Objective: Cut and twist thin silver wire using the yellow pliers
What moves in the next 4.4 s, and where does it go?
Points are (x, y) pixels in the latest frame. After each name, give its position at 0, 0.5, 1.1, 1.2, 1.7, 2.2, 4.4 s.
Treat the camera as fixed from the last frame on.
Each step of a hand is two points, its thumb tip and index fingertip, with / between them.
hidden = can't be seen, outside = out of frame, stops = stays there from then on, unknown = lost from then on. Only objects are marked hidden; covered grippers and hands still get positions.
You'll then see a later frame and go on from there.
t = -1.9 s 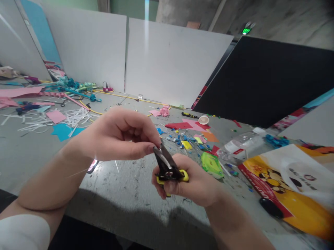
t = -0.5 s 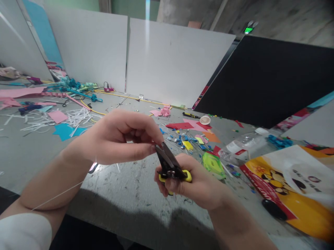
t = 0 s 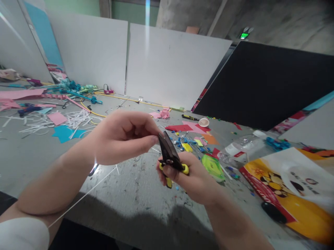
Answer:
yellow and black pliers: (171, 162) (174, 153) (172, 168) (173, 169) (172, 173) (174, 173) (173, 152)
single thin silver wire: (107, 176) (108, 177) (91, 176) (89, 178) (85, 190) (90, 190) (106, 201)
left hand: (166, 148)/(158, 144) (176, 138)/(160, 138) (167, 152)/(161, 151) (172, 157)/(162, 152) (170, 162)/(158, 152) (166, 151)/(159, 150) (181, 137)/(157, 140)
right hand: (151, 171)/(162, 178) (155, 155)/(165, 166) (159, 183)/(162, 184) (157, 185)/(162, 185) (159, 194)/(163, 190) (159, 192)/(162, 189) (155, 150)/(165, 163)

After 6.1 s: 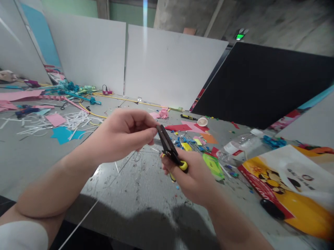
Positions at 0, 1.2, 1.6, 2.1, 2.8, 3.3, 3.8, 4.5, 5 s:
yellow and black pliers: (173, 154) (190, 150) (173, 152) (172, 149) (174, 142) (173, 141) (188, 140) (158, 174) (165, 185)
single thin silver wire: (107, 187) (126, 193) (117, 195) (140, 192) (153, 202) (170, 198) (146, 192) (97, 202) (119, 200)
left hand: (170, 135)/(157, 135) (180, 154)/(168, 152) (176, 159)/(167, 158) (175, 158)/(172, 156) (177, 151)/(172, 155) (181, 156)/(165, 155) (175, 146)/(171, 140) (150, 162)/(143, 161) (156, 175)/(149, 179)
right hand: (155, 157)/(165, 170) (172, 150)/(187, 134) (169, 155)/(172, 135) (171, 153)/(172, 137) (172, 148)/(174, 134) (171, 147)/(172, 132) (169, 144)/(171, 132) (158, 188)/(157, 163) (164, 188)/(165, 168)

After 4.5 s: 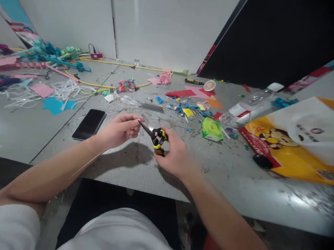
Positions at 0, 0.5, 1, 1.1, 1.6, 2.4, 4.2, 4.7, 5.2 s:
yellow and black pliers: (157, 137) (163, 145) (164, 149) (163, 148) (169, 147) (162, 162) hidden hidden (167, 160)
single thin silver wire: (95, 158) (117, 156) (130, 146) (132, 148) (143, 145) (120, 150) (127, 157) (116, 157) (109, 154)
left hand: (146, 121)/(140, 123) (154, 135)/(147, 140) (157, 134)/(144, 137) (158, 136)/(144, 138) (157, 135)/(146, 134) (155, 140)/(147, 136) (151, 145)/(151, 144) (148, 143)/(149, 143) (150, 141)/(148, 138)
right hand: (157, 149)/(155, 126) (162, 148)/(163, 129) (161, 154)/(156, 134) (161, 155)/(156, 130) (163, 149)/(157, 134) (151, 172)/(158, 178) unknown

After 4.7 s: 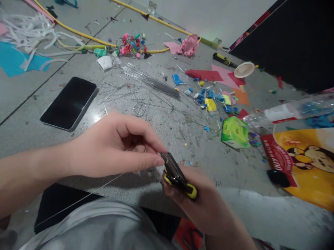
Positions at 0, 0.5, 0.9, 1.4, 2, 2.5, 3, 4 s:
yellow and black pliers: hidden (180, 176) (179, 172) (179, 173) (177, 171) (178, 161) stops
single thin silver wire: (104, 185) (89, 189) (83, 191) (82, 191) (85, 194) (94, 173) (99, 178) (98, 180)
left hand: (163, 162)/(164, 162) (168, 160)/(167, 157) (193, 158)/(161, 151) (194, 154)/(161, 149) (175, 148)/(163, 140) (169, 139)/(158, 135) (161, 135)/(159, 128) (173, 138)/(163, 131)

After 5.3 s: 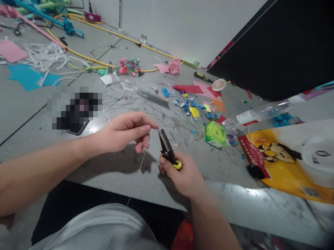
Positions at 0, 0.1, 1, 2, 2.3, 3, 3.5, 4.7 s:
yellow and black pliers: (170, 154) (167, 156) (161, 160) (159, 146) (165, 147) (184, 151) (179, 154) (166, 154)
single thin silver wire: (141, 165) (145, 165) (155, 198) (133, 186) (83, 159) (128, 92) (132, 100) (105, 120)
left hand: (165, 134)/(156, 132) (164, 139)/(154, 131) (151, 136)/(140, 133) (137, 126)/(137, 131) (151, 130)/(144, 132) (159, 120)/(147, 128) (159, 124)/(149, 128) (147, 131)/(152, 141)
right hand: (151, 155)/(164, 168) (149, 158)/(162, 171) (147, 163)/(153, 173) (150, 147)/(158, 158) unknown

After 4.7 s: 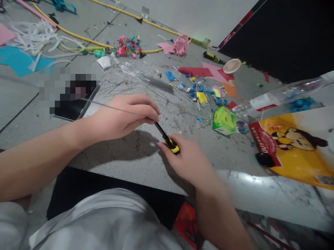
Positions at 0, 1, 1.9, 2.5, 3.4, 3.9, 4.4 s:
yellow and black pliers: (169, 142) (164, 139) (170, 143) (168, 143) (161, 149) (165, 150) (165, 151)
single thin silver wire: (102, 104) (118, 96) (138, 65) (150, 85) (143, 106) (158, 105) (164, 97)
left hand: (148, 116)/(154, 127) (143, 129)/(146, 126) (153, 119)/(143, 114) (156, 123)/(141, 117) (148, 136)/(141, 132) (150, 134)/(141, 127) (147, 138)/(139, 130)
right hand: (156, 142)/(167, 151) (159, 143)/(167, 149) (150, 155)/(166, 156) (147, 158)/(164, 156) (150, 159)/(164, 163) (147, 163)/(163, 165) (145, 162)/(165, 168)

